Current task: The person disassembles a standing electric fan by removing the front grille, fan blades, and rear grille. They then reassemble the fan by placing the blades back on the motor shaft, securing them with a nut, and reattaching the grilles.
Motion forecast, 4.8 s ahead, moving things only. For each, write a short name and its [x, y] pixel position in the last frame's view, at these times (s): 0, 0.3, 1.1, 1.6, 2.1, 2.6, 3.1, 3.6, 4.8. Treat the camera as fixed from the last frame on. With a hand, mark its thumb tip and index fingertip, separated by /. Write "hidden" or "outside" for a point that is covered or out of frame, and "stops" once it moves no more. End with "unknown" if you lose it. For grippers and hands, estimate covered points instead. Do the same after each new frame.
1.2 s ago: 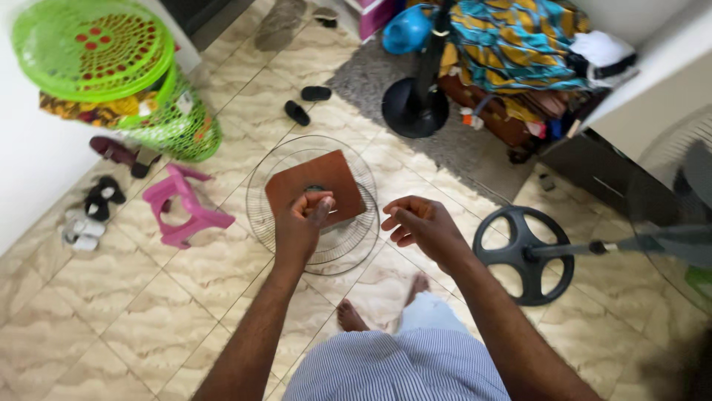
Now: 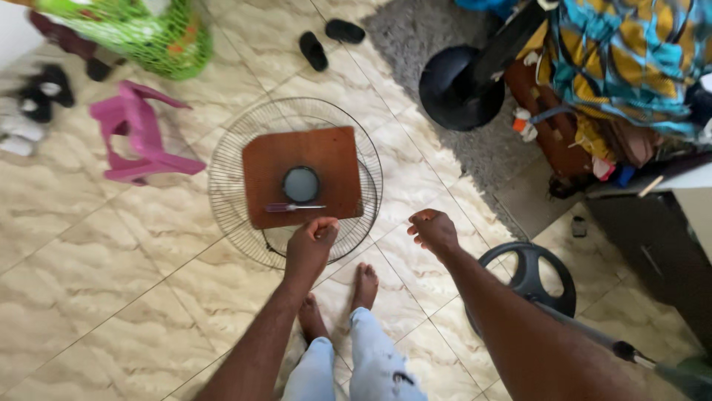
round wire fan grille: [297, 183] [297, 183] [313, 184] [275, 201] [232, 247] [241, 250] [237, 263] [220, 281] [220, 281]
black plastic grille rim ring: [314, 209] [314, 209] [314, 209] [314, 209] [314, 209] [336, 193] [307, 198] [273, 192] [259, 300]
purple-handled screwdriver: [294, 207] [294, 207] [310, 200] [274, 216] [239, 260] [245, 258] [244, 269] [208, 270] hidden
left hand: [337, 225]/[333, 222] [333, 228]/[329, 224] [284, 252]/[283, 251] [261, 277]/[258, 269] [246, 309]/[240, 306] [256, 299]/[252, 296] [256, 308]/[253, 306] [259, 224]/[267, 226] [278, 278]/[282, 263]
right hand: [416, 218]/[412, 222] [399, 209]/[401, 217] [392, 202]/[387, 200] [358, 201]/[357, 202] [318, 236]/[314, 232] [334, 246]/[337, 236] [313, 240]/[316, 237] [289, 236]/[291, 232] [352, 333]/[355, 303]

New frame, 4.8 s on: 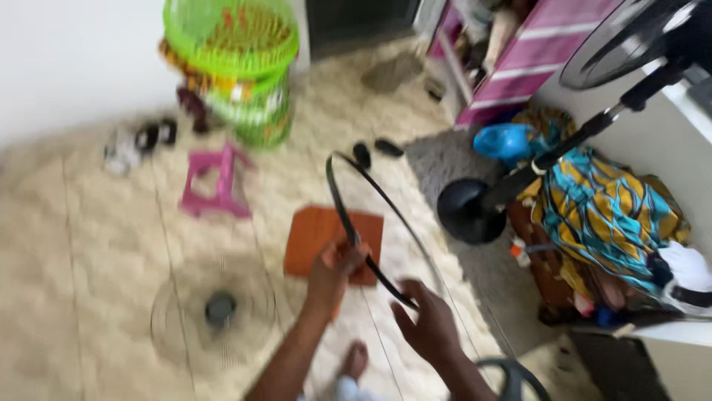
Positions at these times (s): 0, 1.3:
black plastic grille rim ring: [384, 232] [325, 335]
left hand: [363, 248]/[361, 244] [354, 356]/[346, 337]
right hand: [396, 307]/[402, 285] [368, 375]/[358, 352]

